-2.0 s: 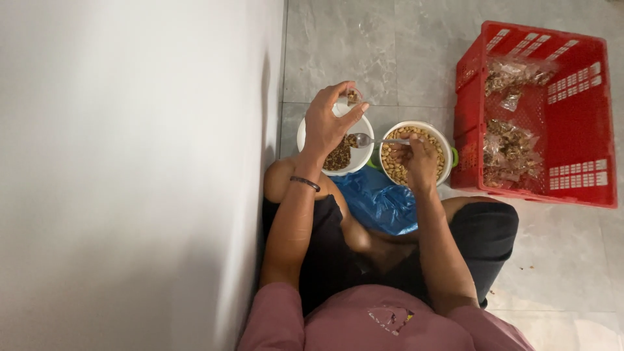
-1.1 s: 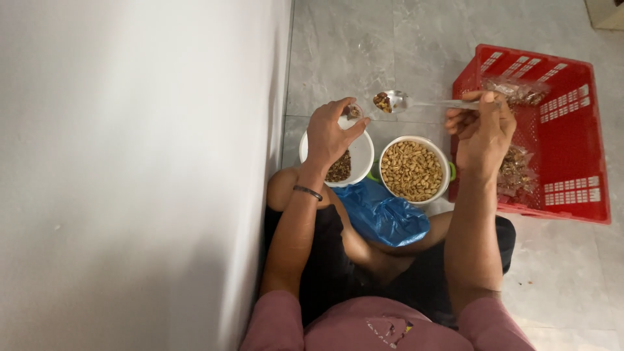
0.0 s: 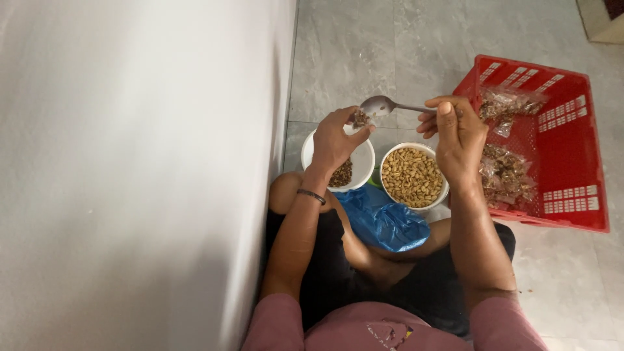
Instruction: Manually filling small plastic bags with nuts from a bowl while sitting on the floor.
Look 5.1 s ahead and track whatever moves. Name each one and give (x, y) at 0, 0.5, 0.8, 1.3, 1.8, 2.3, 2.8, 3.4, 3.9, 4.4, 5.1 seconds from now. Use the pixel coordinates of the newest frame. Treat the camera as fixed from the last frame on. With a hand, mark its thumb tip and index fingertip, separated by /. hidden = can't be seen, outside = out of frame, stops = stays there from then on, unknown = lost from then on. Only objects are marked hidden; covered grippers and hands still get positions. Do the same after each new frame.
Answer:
small clear plastic bag of nuts: (360, 118) (344, 111) (345, 116) (339, 113) (346, 114) (355, 119) (357, 121) (349, 118) (353, 120) (354, 126) (360, 134)
metal spoon: (407, 107) (369, 156) (357, 173) (361, 169) (393, 141) (408, 110) (392, 109) (373, 152) (356, 174) stops
left hand: (372, 126)/(357, 107) (353, 114)/(354, 102) (347, 118)/(353, 106) (345, 117)/(347, 104) (359, 123)/(346, 101) (367, 130)/(353, 107) (369, 130)/(357, 109) (361, 125)/(347, 104) (367, 131)/(354, 109) (369, 134)/(358, 111) (355, 121)/(361, 123)
right hand: (451, 102)/(431, 104) (384, 156)/(377, 157) (365, 173)/(361, 172) (390, 165)/(379, 165) (437, 139)/(423, 139) (466, 90)/(449, 96) (410, 96)/(403, 108) (396, 153)/(389, 152) (384, 138)/(387, 122) (363, 124)/(362, 125) (371, 132)/(369, 124)

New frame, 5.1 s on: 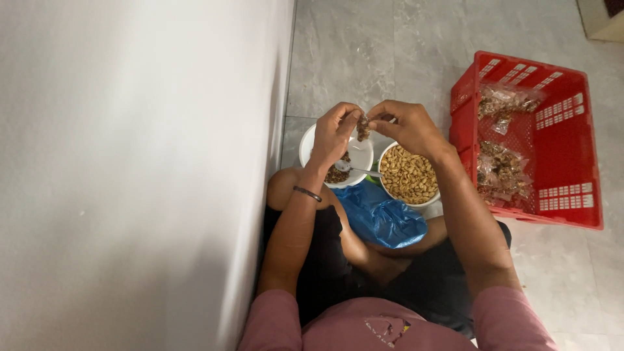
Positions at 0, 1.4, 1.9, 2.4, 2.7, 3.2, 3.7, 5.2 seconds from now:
left hand: (359, 114)/(364, 116) (359, 114)/(361, 112) (363, 111)/(363, 106) (360, 111)/(365, 107) (363, 115)/(365, 112) (360, 113)/(362, 110) (355, 107)/(360, 107) (370, 124)/(367, 107)
right hand: (374, 126)/(372, 117) (373, 120)/(376, 117) (374, 116)/(376, 112) (370, 115)/(372, 112) (370, 114)/(372, 114) (369, 115)/(370, 115) (368, 117)/(371, 116) (377, 111)/(378, 113)

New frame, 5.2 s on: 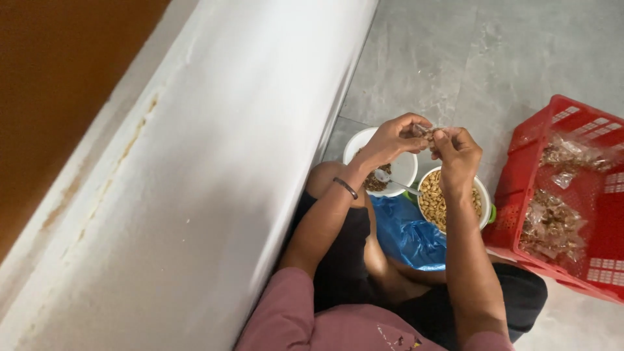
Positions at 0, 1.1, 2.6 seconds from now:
small clear plastic bag of nuts: (427, 137) (421, 138) (433, 150)
left hand: (428, 143)/(429, 126) (414, 128)/(416, 122) (429, 150)/(432, 135)
right hand: (439, 132)/(439, 134) (447, 138)/(438, 152) (430, 159)/(433, 162)

